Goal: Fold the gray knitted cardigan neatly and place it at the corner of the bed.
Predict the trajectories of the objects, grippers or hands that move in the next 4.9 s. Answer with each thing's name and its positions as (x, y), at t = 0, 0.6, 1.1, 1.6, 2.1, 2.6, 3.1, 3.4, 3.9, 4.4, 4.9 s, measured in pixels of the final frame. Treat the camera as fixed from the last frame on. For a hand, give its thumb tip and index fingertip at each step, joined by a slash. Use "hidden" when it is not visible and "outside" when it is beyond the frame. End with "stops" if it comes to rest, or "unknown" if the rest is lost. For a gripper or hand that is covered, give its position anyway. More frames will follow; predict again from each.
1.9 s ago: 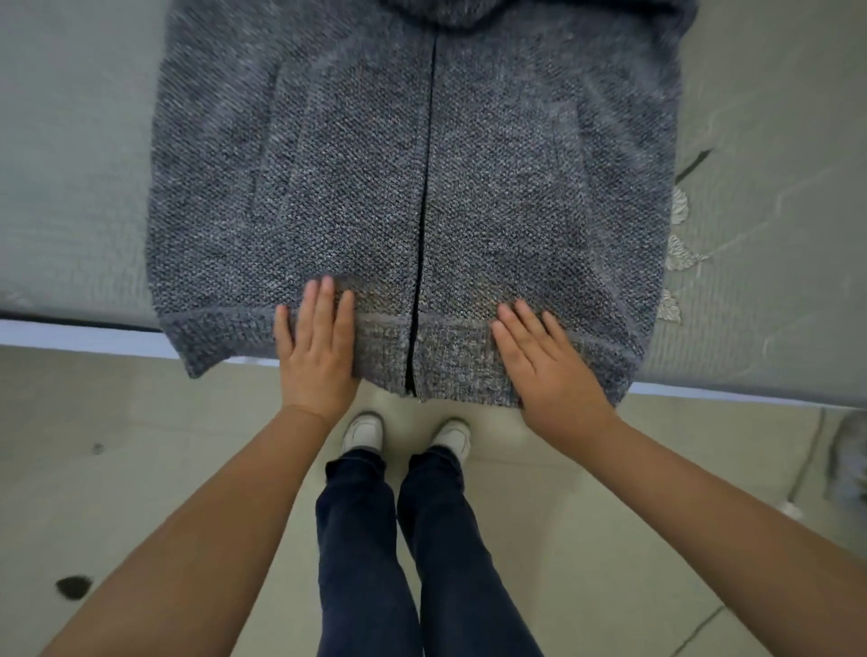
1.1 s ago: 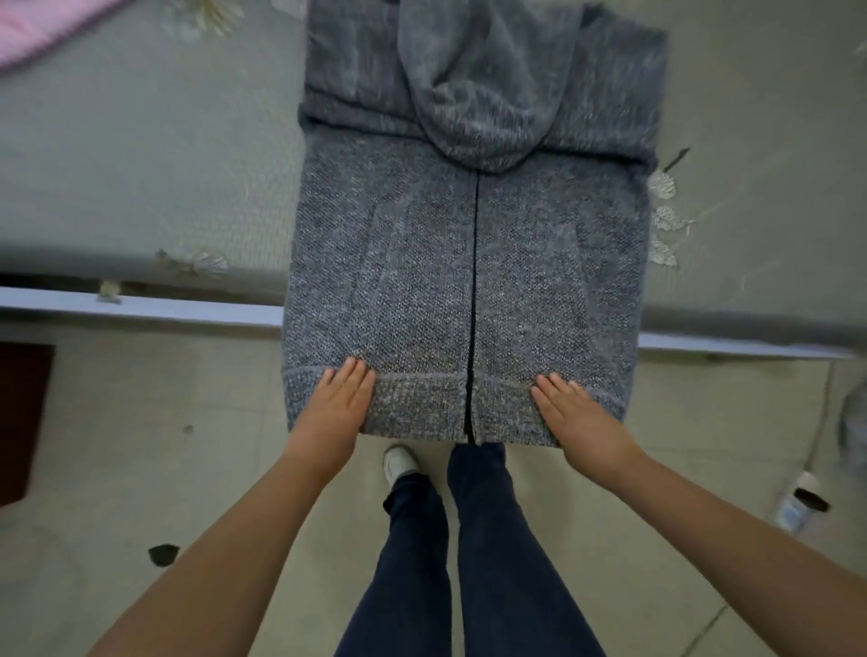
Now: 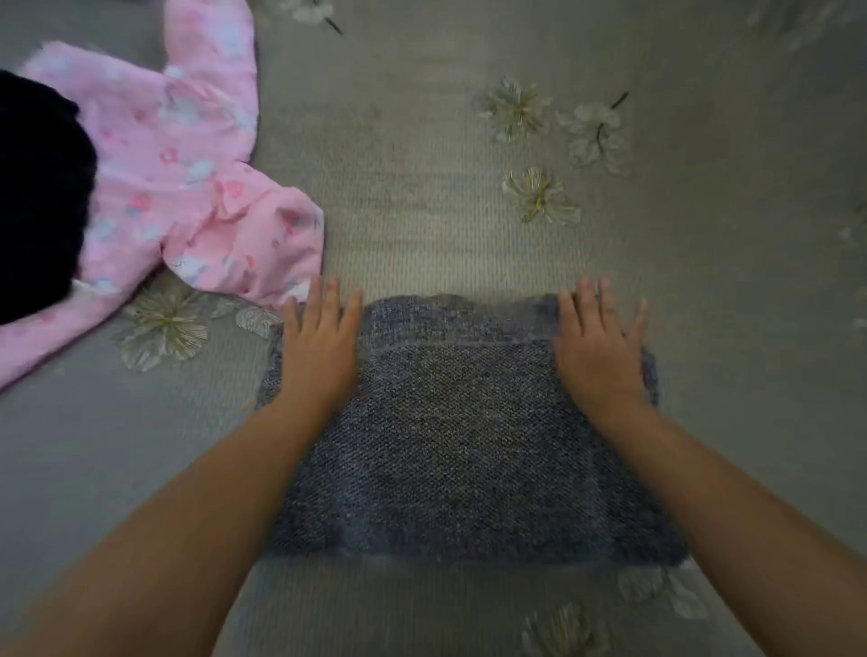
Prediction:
gray knitted cardigan: (467, 431) (456, 420) (453, 425) (444, 458) (450, 506) (711, 534) hidden hidden hidden hidden outside
left hand: (343, 334)/(348, 276) (407, 350)/(396, 317) (391, 344)/(395, 315) (371, 414)/(384, 393) (333, 517)/(355, 445) (609, 394)/(705, 312) unknown
right hand: (572, 349)/(575, 309) (512, 355)/(522, 321) (495, 358)/(501, 329) (517, 445)/(524, 381) (552, 488)/(545, 421) outside unknown

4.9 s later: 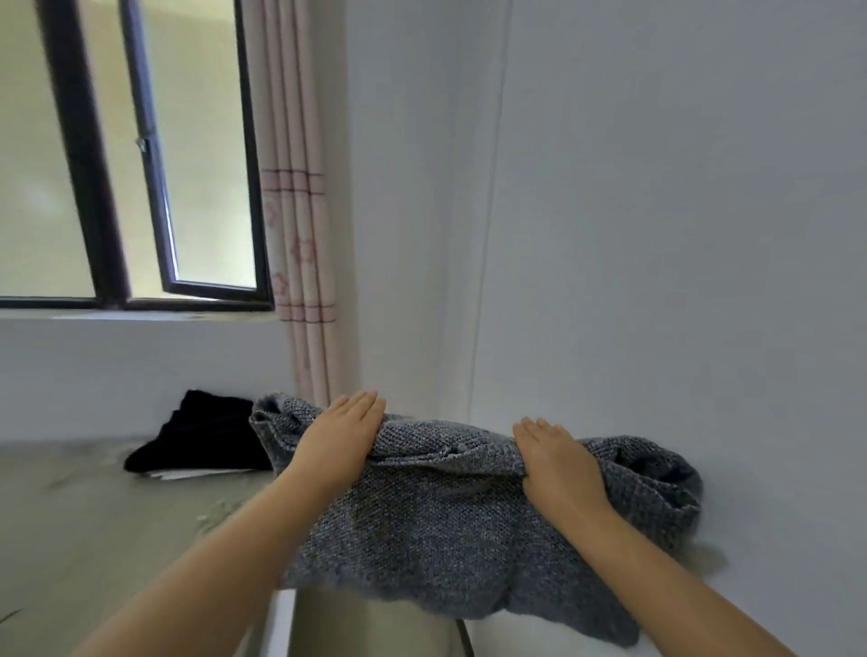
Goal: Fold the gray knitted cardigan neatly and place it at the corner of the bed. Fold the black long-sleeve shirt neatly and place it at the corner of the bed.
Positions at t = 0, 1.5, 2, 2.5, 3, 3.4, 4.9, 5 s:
gray knitted cardigan: (467, 512) (219, 352) (227, 435) (229, 420) (203, 442) stops
left hand: (354, 424)/(387, 377) (166, 314)/(175, 304) (165, 448)/(174, 428) (162, 428)/(162, 422) (123, 473)/(85, 479) (232, 652)/outside unknown
right hand: (532, 455)/(508, 408) (247, 327)/(242, 324) (223, 440)/(221, 422) (204, 432)/(205, 424) (133, 454)/(102, 454) (206, 637)/outside unknown

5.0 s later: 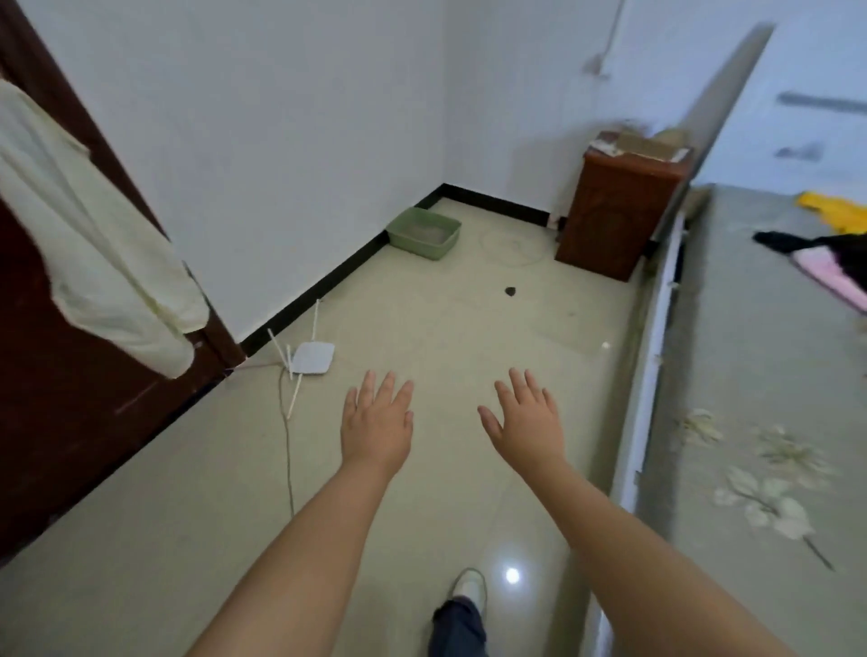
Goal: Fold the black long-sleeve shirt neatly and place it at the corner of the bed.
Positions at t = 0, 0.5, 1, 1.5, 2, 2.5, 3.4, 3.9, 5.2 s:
black long-sleeve shirt: (833, 249) (833, 249) (833, 249) (833, 249) (833, 249) outside (802, 329) (814, 323) outside
left hand: (408, 402)/(408, 368) (576, 234)/(581, 216) (680, 151)/(691, 140) (773, 166)/(788, 159) (810, 209)/(821, 211) (822, 246)/(819, 252) (782, 267)/(791, 273) outside outside
right hand: (481, 404)/(497, 375) (641, 246)/(660, 238) (738, 176)/(761, 173) (833, 198)/(857, 202) (859, 245)/outside (851, 279)/(851, 281) (799, 291)/(798, 279) outside outside

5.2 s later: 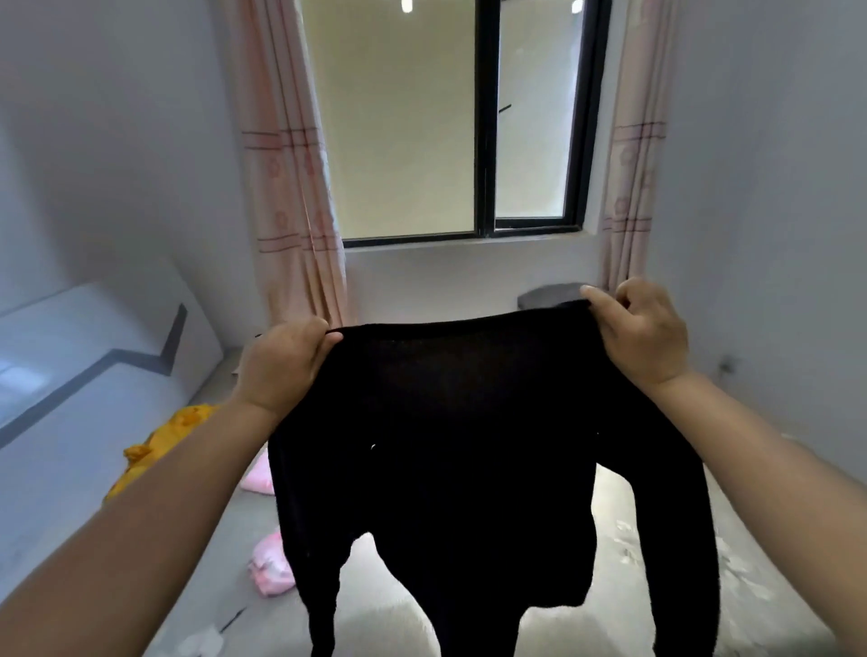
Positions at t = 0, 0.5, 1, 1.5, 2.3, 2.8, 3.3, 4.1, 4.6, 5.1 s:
black long-sleeve shirt: (474, 467) (449, 541) (454, 571) (434, 566) (449, 573) (443, 581) (443, 573) (427, 583) (428, 580) (454, 574)
left hand: (340, 318)/(320, 336) (363, 386)/(334, 406) (373, 467)/(355, 467) (365, 461)/(356, 453) (416, 491)/(408, 476) (460, 573)/(445, 548) (416, 559)/(405, 540) (390, 536)/(395, 517) (382, 520)/(386, 509) (501, 478)/(484, 479)
right hand: (599, 302)/(592, 291) (518, 378)/(516, 374) (481, 433)/(480, 431) (445, 438)/(449, 435) (470, 462)/(475, 449) (536, 558)/(543, 566) (480, 480)/(475, 486) (473, 538)/(459, 527) (493, 531)/(494, 529) (501, 530)/(505, 517)

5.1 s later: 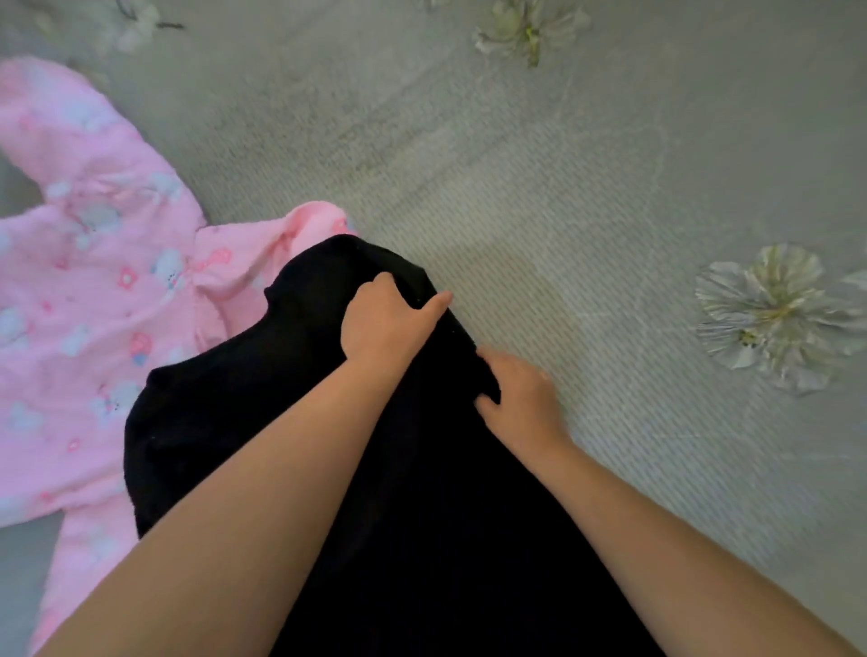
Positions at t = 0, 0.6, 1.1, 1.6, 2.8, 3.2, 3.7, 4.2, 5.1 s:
black long-sleeve shirt: (413, 494) (505, 426) (503, 437) (487, 474) (591, 375) (624, 310) (614, 294) (606, 319) (573, 376)
left hand: (439, 287)/(400, 303) (487, 191)/(492, 184) (503, 349)/(462, 292) (391, 404)/(413, 405) (449, 265)/(435, 278) (549, 184)/(514, 144) (471, 171)/(487, 159) (485, 227)/(474, 204) (385, 391)/(362, 389)
right hand: (474, 391)/(473, 353) (645, 334)/(620, 307) (643, 333)/(629, 309) (492, 245)/(475, 245) (731, 122)/(722, 118) (764, 127)/(774, 101) (837, 102)/(825, 86) (753, 267)/(724, 219) (471, 215)/(455, 166)

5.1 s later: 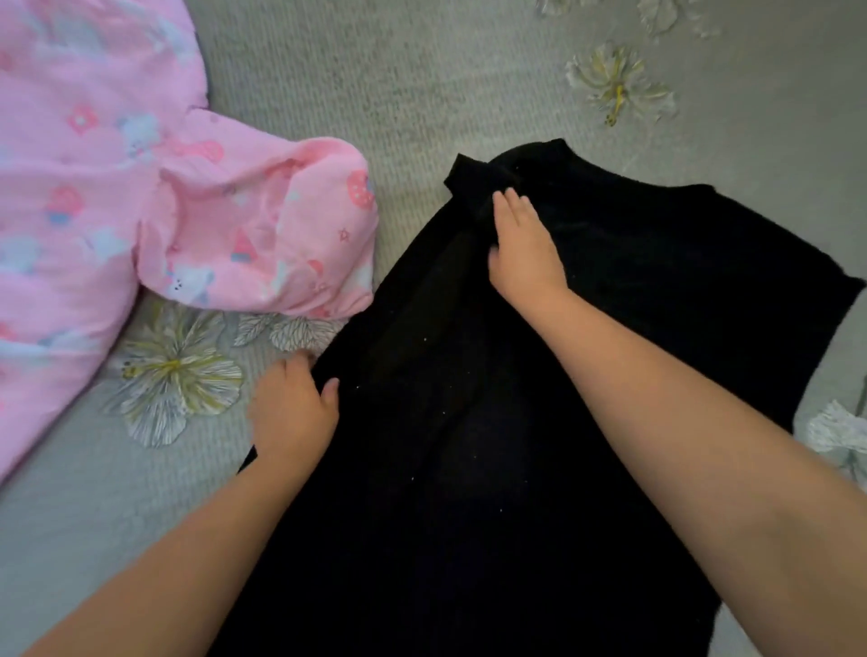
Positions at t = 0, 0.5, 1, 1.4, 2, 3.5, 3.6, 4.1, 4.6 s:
black long-sleeve shirt: (522, 440) (536, 400) (523, 400) (575, 412) (529, 412) (526, 401) (525, 399) (515, 406) (515, 406)
left hand: (330, 376)/(306, 362) (174, 10)/outside (197, 277)/(202, 270) outside (471, 316)/(486, 249) (468, 179)/(471, 162) (477, 180)/(486, 157) (510, 487)/(511, 424) outside/(351, 641)
right hand: (494, 240)/(500, 184) (470, 292)/(481, 240) (432, 279)/(450, 229) (655, 297)/(645, 277) (747, 353)/(797, 344) (727, 335)/(758, 314) (727, 333)/(759, 312) (683, 420)/(719, 386) outside

